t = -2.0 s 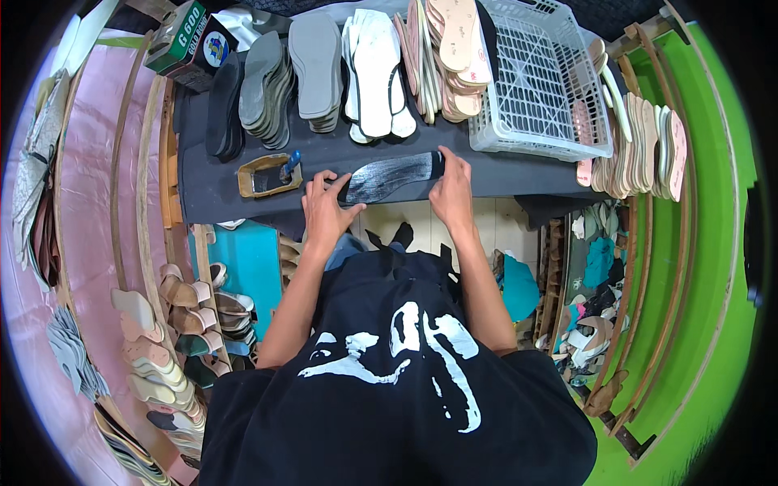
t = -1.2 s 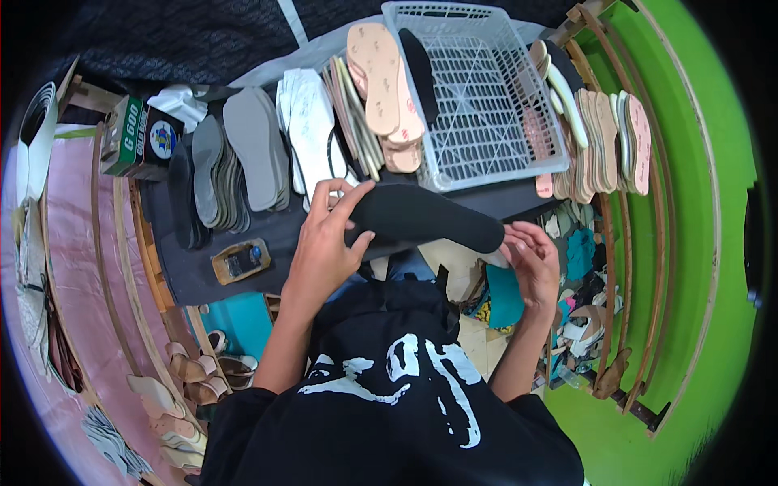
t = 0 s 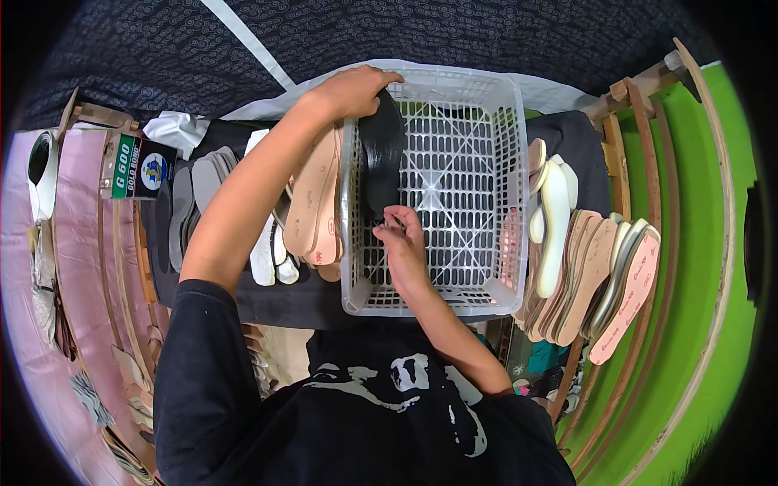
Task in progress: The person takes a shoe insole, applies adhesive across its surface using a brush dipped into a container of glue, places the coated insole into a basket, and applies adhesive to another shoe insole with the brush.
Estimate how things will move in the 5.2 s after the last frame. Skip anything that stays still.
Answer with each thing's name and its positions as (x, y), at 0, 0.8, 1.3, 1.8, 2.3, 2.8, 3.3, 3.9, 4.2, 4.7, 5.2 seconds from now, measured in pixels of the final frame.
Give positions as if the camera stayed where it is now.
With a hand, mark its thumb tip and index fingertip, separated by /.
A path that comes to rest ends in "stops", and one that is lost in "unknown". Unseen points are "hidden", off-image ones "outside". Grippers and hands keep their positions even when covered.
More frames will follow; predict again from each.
black shoe insole: (383, 156) (382, 157) (377, 155) (365, 160) (365, 160) (365, 160) hidden hidden hidden hidden hidden
black shoe insole: (165, 229) (165, 229) (165, 229) (165, 229) (165, 229) (165, 229) (165, 229) (169, 223) (168, 222) (161, 279) (251, 326)
left hand: (369, 97)/(400, 78) (370, 109)/(404, 96) (360, 110)/(393, 87) (292, 286)/(296, 277) (294, 307)/(294, 287) (288, 322)/(290, 304) (175, 270)/(159, 259) (187, 260)/(163, 235) (163, 250)/(167, 233) (135, 251)/(149, 240) (194, 332)/(215, 314)
right hand: (374, 232)/(385, 210) (355, 249)/(363, 230) (363, 246)/(370, 227) (317, 285)/(315, 276) (308, 304)/(307, 285) (288, 317)/(289, 291) (179, 303)/(170, 280) (182, 267)/(190, 239) (179, 261)/(189, 238) (194, 308)/(189, 286) (326, 314)/(324, 302)

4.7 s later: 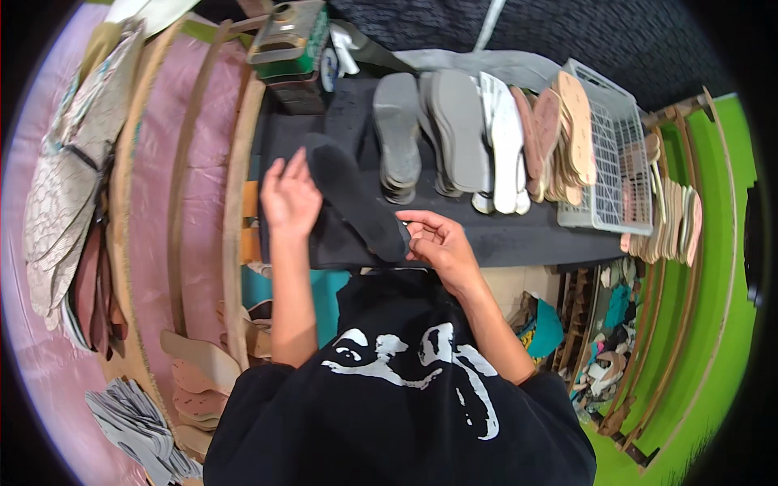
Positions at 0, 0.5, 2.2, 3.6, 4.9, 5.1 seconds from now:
black shoe insole: (354, 198) (499, 254) (479, 251) (514, 255) (510, 268) (510, 268)
blue-handled glue brush: (434, 230) (434, 230) (421, 233) (539, 240) (504, 234) (540, 232)
left hand: (274, 165)/(306, 151) (413, 274)/(423, 255) (395, 255)/(372, 216) (450, 260)/(448, 228) (430, 282)/(446, 258) (430, 279)/(446, 258)
right hand: (410, 242)/(399, 213) (551, 241)/(546, 232) (415, 231)/(418, 223) (527, 234)/(530, 238) (494, 226)/(498, 230) (524, 222)/(525, 228)

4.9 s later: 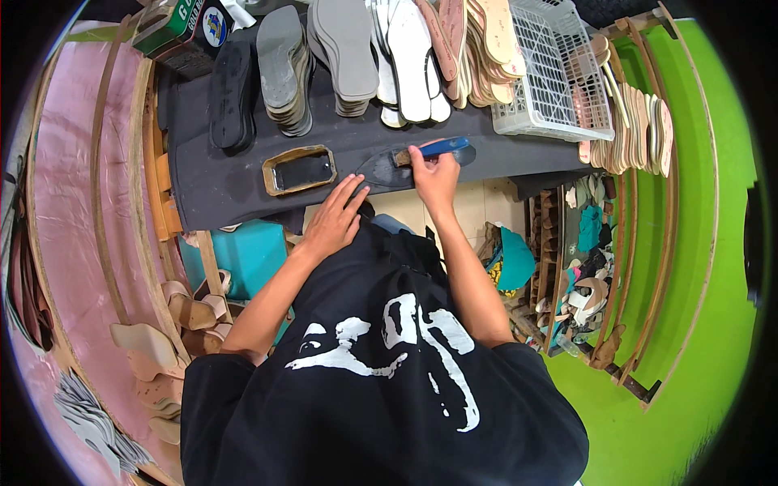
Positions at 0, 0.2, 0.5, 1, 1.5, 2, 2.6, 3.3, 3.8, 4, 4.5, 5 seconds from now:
blue-handled glue brush: (432, 149) (476, 144) (414, 149) (408, 141) (410, 134) (406, 133) (382, 151) (409, 143) (400, 153) (413, 145) (382, 173) (373, 163)
left hand: (357, 217)/(368, 187) (357, 214)/(368, 186) (359, 206)/(366, 177) (355, 207)/(365, 178) (355, 206)/(357, 192) (349, 207)/(347, 202) (347, 206)/(347, 200) stops
right hand: (419, 143)/(425, 148) (455, 135)/(458, 143) (400, 144)/(408, 149) (394, 139)/(402, 144) (389, 137)/(399, 141) (384, 136)/(395, 140) (364, 155)/(376, 157) (386, 148)/(396, 150) (381, 155)/(393, 157) (391, 148)/(400, 152) (370, 180)/(374, 170) (369, 178)/(376, 169)

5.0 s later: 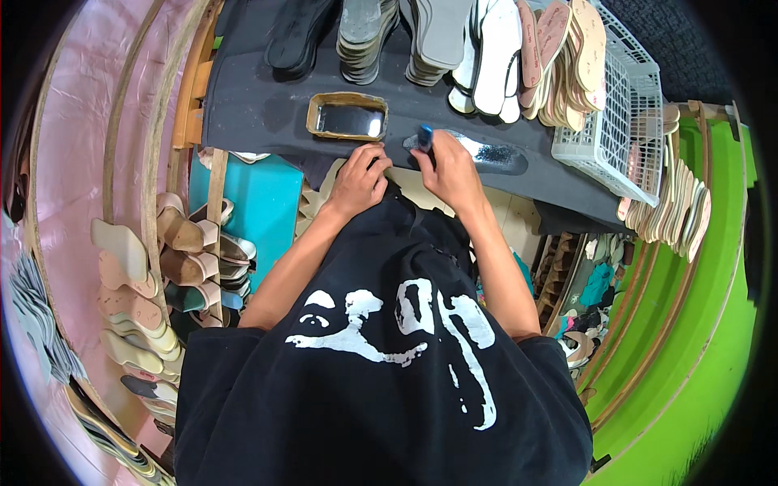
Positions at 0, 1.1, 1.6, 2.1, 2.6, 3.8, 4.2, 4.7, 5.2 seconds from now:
blue-handled glue brush: (424, 139) (422, 132) (449, 162) (438, 148) (449, 144) (493, 167) (535, 170) (515, 156) (531, 149)
left hand: (380, 175)/(387, 164) (382, 173)/(389, 157) (383, 177)/(401, 154) stops
right hand: (416, 152)/(427, 145) (408, 142)/(423, 139) (431, 150)/(446, 155) (422, 146)/(438, 152) (430, 145)/(440, 147) (470, 158)/(479, 164) (513, 160)/(515, 167) (494, 150)/(500, 156) (511, 140)/(517, 146)

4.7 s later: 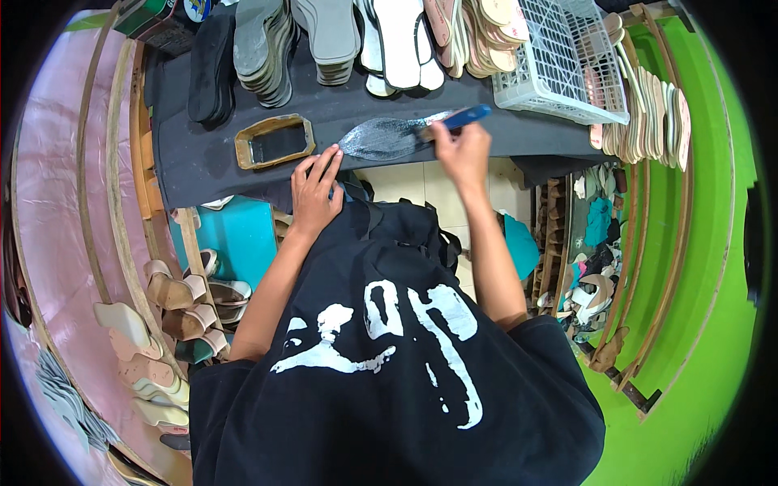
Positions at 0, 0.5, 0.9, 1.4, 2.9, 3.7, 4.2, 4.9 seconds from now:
blue-handled glue brush: (457, 120) (472, 107) (500, 110) (488, 99) (504, 110) (503, 116) (508, 127) (433, 153)
right hand: (433, 121)/(442, 126) (448, 106)/(457, 110) (479, 103)/(490, 110) (471, 99)/(482, 104) (485, 105)/(494, 109) (481, 115)/(487, 115) (487, 123)/(493, 126) (415, 147)/(426, 148)

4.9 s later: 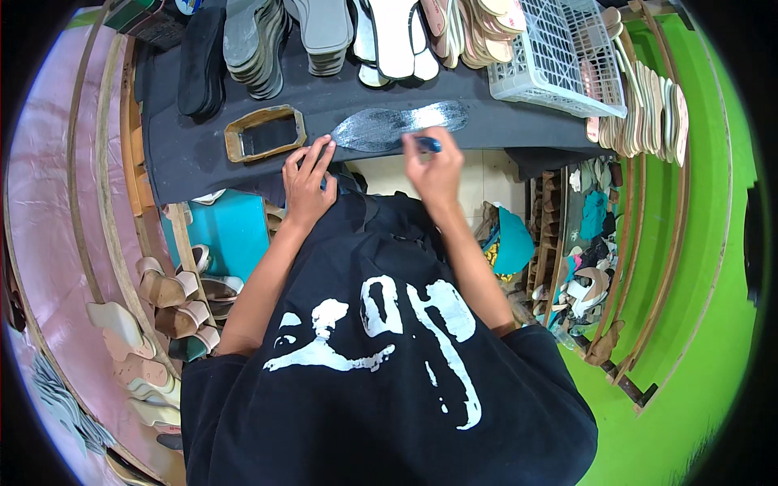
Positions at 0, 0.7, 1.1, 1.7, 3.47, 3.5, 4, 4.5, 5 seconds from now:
blue-handled glue brush: (427, 143) (453, 118) (400, 133) (423, 120) (445, 125) (425, 132) (434, 113) (423, 106) (440, 115)
left hand: (324, 175)/(333, 142) (323, 175)/(334, 142) (324, 175)/(334, 142) (323, 175)/(334, 143) (320, 190)/(342, 157) (320, 190)/(342, 157) (316, 187)/(338, 160) (310, 185)/(325, 174) (309, 185)/(320, 177)
right hand: (409, 138)/(419, 139) (438, 116)/(446, 120) (387, 127)/(398, 126) (410, 115)/(419, 113) (447, 122)/(447, 116) (428, 130)/(424, 121) (416, 104)/(424, 111) (402, 104)/(411, 104) (414, 107)/(424, 113)

